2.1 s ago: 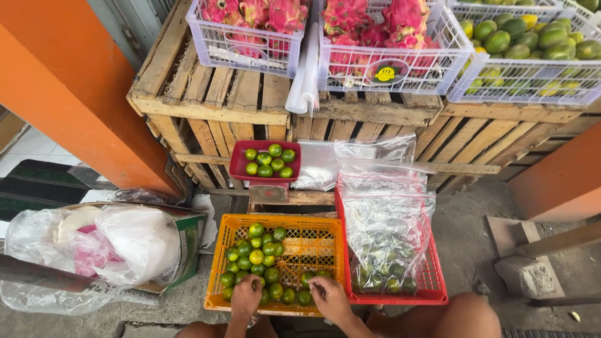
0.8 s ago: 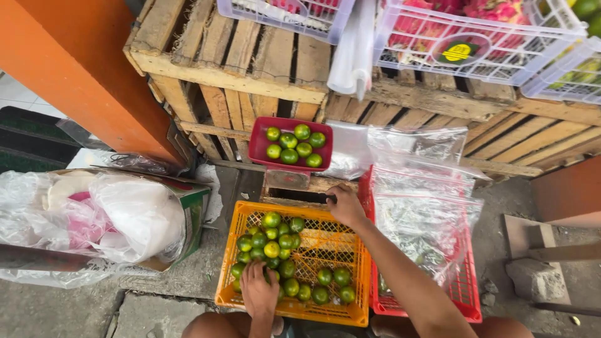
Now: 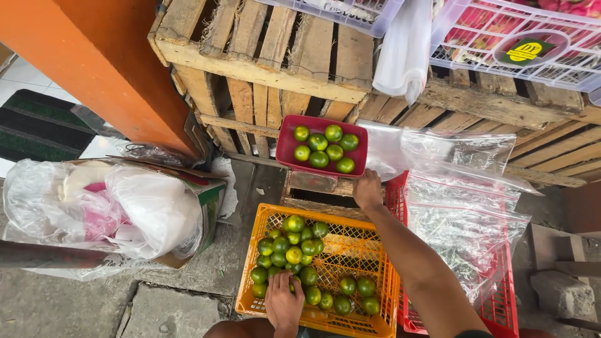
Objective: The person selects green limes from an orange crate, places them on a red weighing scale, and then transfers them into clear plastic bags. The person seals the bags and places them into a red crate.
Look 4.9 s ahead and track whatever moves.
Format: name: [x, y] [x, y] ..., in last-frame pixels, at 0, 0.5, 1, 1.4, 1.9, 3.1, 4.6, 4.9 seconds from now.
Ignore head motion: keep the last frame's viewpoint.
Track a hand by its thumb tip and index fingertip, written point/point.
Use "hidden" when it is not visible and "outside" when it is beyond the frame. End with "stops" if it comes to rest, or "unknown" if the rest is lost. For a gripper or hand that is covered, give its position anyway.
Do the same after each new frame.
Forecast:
clear plastic zip bag: [385, 150] [383, 150] [408, 152] [441, 219] [372, 274] [434, 319] [389, 316] [386, 318]
left hand: [291, 278]/[292, 273] [291, 279]/[292, 275] [292, 277]/[293, 274] [298, 277]/[298, 273] [362, 310]/[361, 295] [408, 321]/[411, 319] [392, 327]/[400, 316] [373, 316]/[382, 308]
right hand: [359, 181]/[357, 175] [369, 167]/[374, 161] [466, 135]/[466, 133] [466, 287]/[466, 287] outside outside/[437, 315] [423, 326]/[428, 325] [438, 320]/[432, 310]

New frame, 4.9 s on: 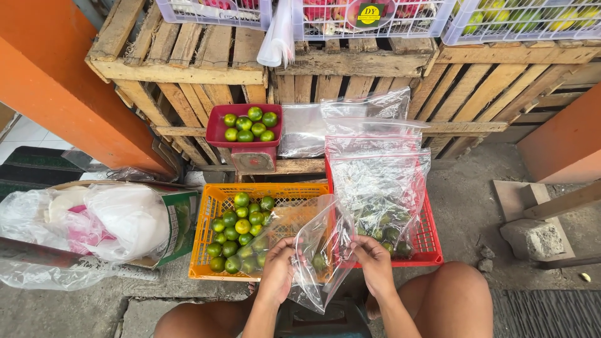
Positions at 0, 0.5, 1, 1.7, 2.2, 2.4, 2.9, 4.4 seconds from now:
clear plastic zip bag: [305, 249] [303, 248] [300, 244] [312, 220] [315, 217] [315, 220] [319, 232] [315, 220]
left hand: [295, 250]/[301, 242] [295, 244]/[302, 247] [305, 245]/[304, 241] [255, 241]/[251, 232] [283, 241]/[282, 251] [291, 240]/[273, 266] [276, 243]/[277, 261] [254, 235]/[251, 227]
right hand: [354, 244]/[350, 238] [346, 237]/[359, 214] [347, 209]/[343, 203] [369, 217]/[372, 211] [387, 208]/[385, 198] [388, 212]/[388, 203] [377, 219]/[375, 218] [378, 220]/[379, 214]

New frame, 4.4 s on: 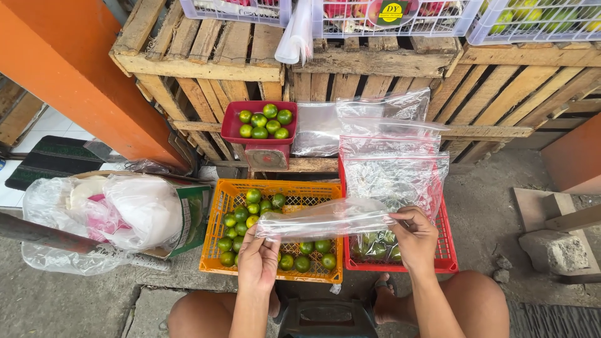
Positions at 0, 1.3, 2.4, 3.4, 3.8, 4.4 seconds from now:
clear plastic zip bag: [324, 221] [341, 232] [345, 242] [341, 239] [332, 239] [311, 217]
left hand: [262, 233]/[260, 224] [280, 244]/[273, 233] [293, 245]/[278, 262] [270, 241]/[278, 235] [264, 238]/[269, 232] [254, 232]/[247, 230]
right hand: [388, 223]/[390, 217] [396, 235]/[403, 222] [403, 226]/[402, 218] [415, 226]/[412, 218] [402, 230]/[394, 218] [382, 225]/[377, 216]

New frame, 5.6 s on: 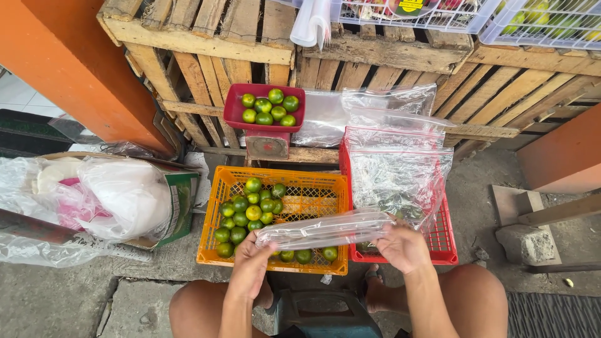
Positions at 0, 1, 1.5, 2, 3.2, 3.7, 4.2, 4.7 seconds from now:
clear plastic zip bag: [324, 231] [318, 236] [316, 241] [311, 239] [315, 233] [313, 223] [321, 237] [329, 250]
left hand: [277, 244]/[273, 227] [274, 240]/[270, 251] [266, 234]/[267, 238] [273, 245]/[269, 236] [271, 252]/[264, 237] [269, 249]/[263, 240] [287, 249]/[279, 252] [294, 263]/[282, 262]
right hand: [380, 230]/[376, 222] [366, 222]/[365, 219] [364, 228]/[356, 231] [358, 247]/[356, 229] [366, 225]/[360, 211] [366, 215]/[363, 205] [370, 226]/[364, 215] [377, 233]/[379, 230]

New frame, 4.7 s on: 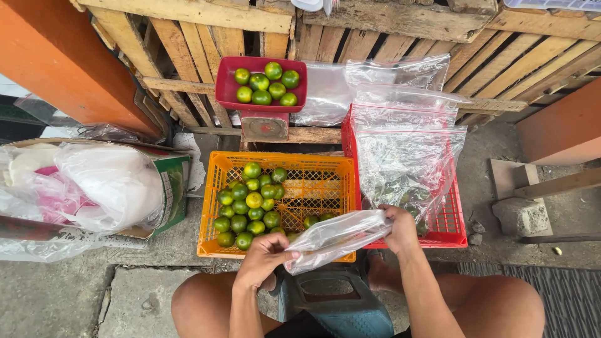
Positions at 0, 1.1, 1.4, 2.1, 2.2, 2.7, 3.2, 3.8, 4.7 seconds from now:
clear plastic zip bag: [336, 239] [325, 239] [313, 234] [236, 211] [232, 211] [221, 208] [218, 205] [207, 207] [206, 207]
green lime: [310, 222] [310, 222] [310, 222] [309, 226] [310, 226] [262, 181] [249, 181] [249, 181] hidden
left hand: [300, 255]/[288, 255] [317, 252]/[299, 215] [281, 220]/[286, 210] [210, 215]/[211, 211] [206, 216]/[208, 212] [195, 214]/[198, 211] [192, 213]/[194, 211] [186, 216]/[186, 215] [186, 217]/[187, 216]
right hand: [385, 218]/[387, 216] [344, 218]/[337, 210] [341, 220]/[343, 191] [325, 236]/[307, 219] [321, 231]/[310, 218] [263, 190]/[265, 170] [268, 180]/[263, 170] [260, 197]/[276, 181] [321, 233]/[318, 219]

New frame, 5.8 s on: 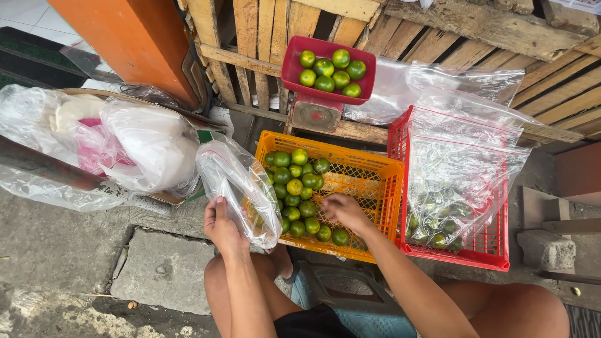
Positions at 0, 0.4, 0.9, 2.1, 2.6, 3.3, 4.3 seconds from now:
clear plastic zip bag: [239, 192] [243, 191] [248, 189] [360, 218] [354, 201] [356, 209] [362, 214]
left hand: [221, 199]/[221, 199] [224, 198]/[224, 198] [230, 195]/[231, 194] [338, 213]/[335, 210] [365, 235]/[358, 222] [394, 247]/[368, 239] [338, 233]/[329, 219]
right hand: [327, 203]/[323, 202] [333, 240]/[338, 226] [309, 171]/[306, 167] [375, 217]/[372, 212] [350, 205]/[345, 194] [351, 209]/[356, 197] [375, 237]/[370, 233]

